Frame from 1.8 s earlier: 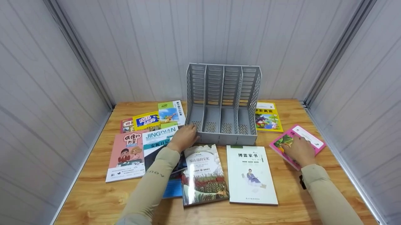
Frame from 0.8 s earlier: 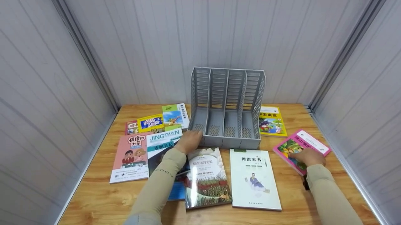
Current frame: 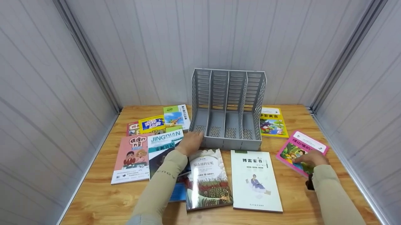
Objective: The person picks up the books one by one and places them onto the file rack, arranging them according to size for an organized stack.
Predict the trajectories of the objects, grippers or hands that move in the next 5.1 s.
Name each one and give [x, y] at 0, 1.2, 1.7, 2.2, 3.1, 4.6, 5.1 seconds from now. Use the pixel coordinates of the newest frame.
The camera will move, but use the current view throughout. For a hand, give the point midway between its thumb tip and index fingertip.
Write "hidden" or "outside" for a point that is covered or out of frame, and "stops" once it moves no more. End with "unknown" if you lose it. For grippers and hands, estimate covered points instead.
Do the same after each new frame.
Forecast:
magenta illustrated children's book: [303, 153] [303, 153] [305, 149] [308, 145] [292, 125] [232, 141] [226, 137]
left hand: [199, 137] [199, 138] [200, 140] [200, 138] [202, 123] [217, 125] [211, 122]
right hand: [301, 158] [310, 156] unknown

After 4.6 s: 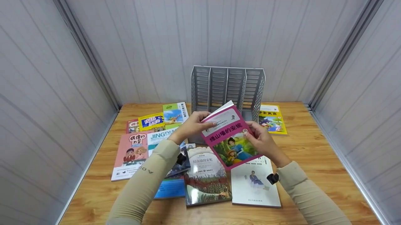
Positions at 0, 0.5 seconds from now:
magenta illustrated children's book: [231, 137] [225, 133]

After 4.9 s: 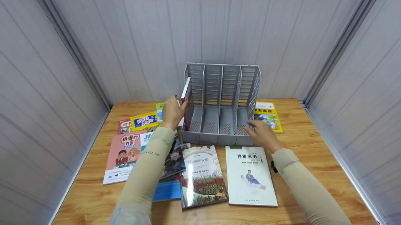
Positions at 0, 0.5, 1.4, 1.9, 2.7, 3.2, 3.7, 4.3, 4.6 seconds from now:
yellow illustrated fables book: [268, 116] [268, 116] [267, 118] [270, 124] [279, 134] stops
left hand: [180, 99] [190, 115] [196, 134] stops
right hand: [244, 125] [260, 123] [264, 132] [270, 138] [286, 149] [292, 147] [292, 146] [290, 145] [291, 141]

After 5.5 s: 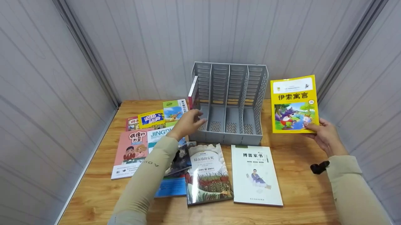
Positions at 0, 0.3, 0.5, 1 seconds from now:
yellow illustrated fables book: [294, 104] [285, 102] [273, 105] [247, 121]
left hand: [203, 117] [201, 108] [201, 106] [214, 109]
right hand: [303, 117] [297, 115] [288, 119] [264, 128]

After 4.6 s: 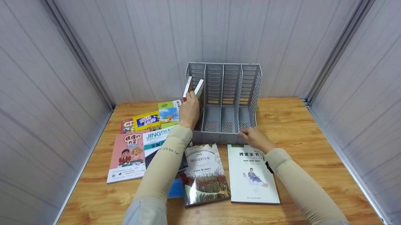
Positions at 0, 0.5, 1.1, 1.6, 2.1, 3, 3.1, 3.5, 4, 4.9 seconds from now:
white book with seated figure on cover: [253, 173] [253, 173] [253, 173] [253, 173] [253, 173] [253, 172] [253, 172] [266, 172] [272, 172] [274, 169]
left hand: [191, 97] [191, 94] [188, 94] [185, 96] [193, 115] [198, 134] stops
right hand: [238, 135] [240, 135] [237, 134] [252, 127] [260, 139] [256, 156] [256, 157] [269, 155] [274, 153] [271, 149]

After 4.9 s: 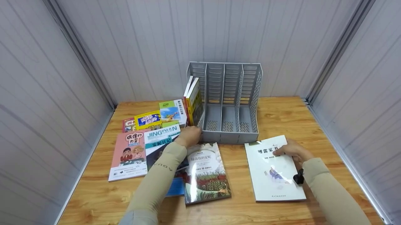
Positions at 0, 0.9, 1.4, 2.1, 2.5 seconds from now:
white book with seated figure on cover: [274, 168] [264, 154] [248, 151] [239, 140] [232, 131]
left hand: [197, 134] [207, 120] [223, 122] [225, 128] [217, 122]
right hand: [272, 149] [264, 135] [248, 134] [238, 126] [237, 115]

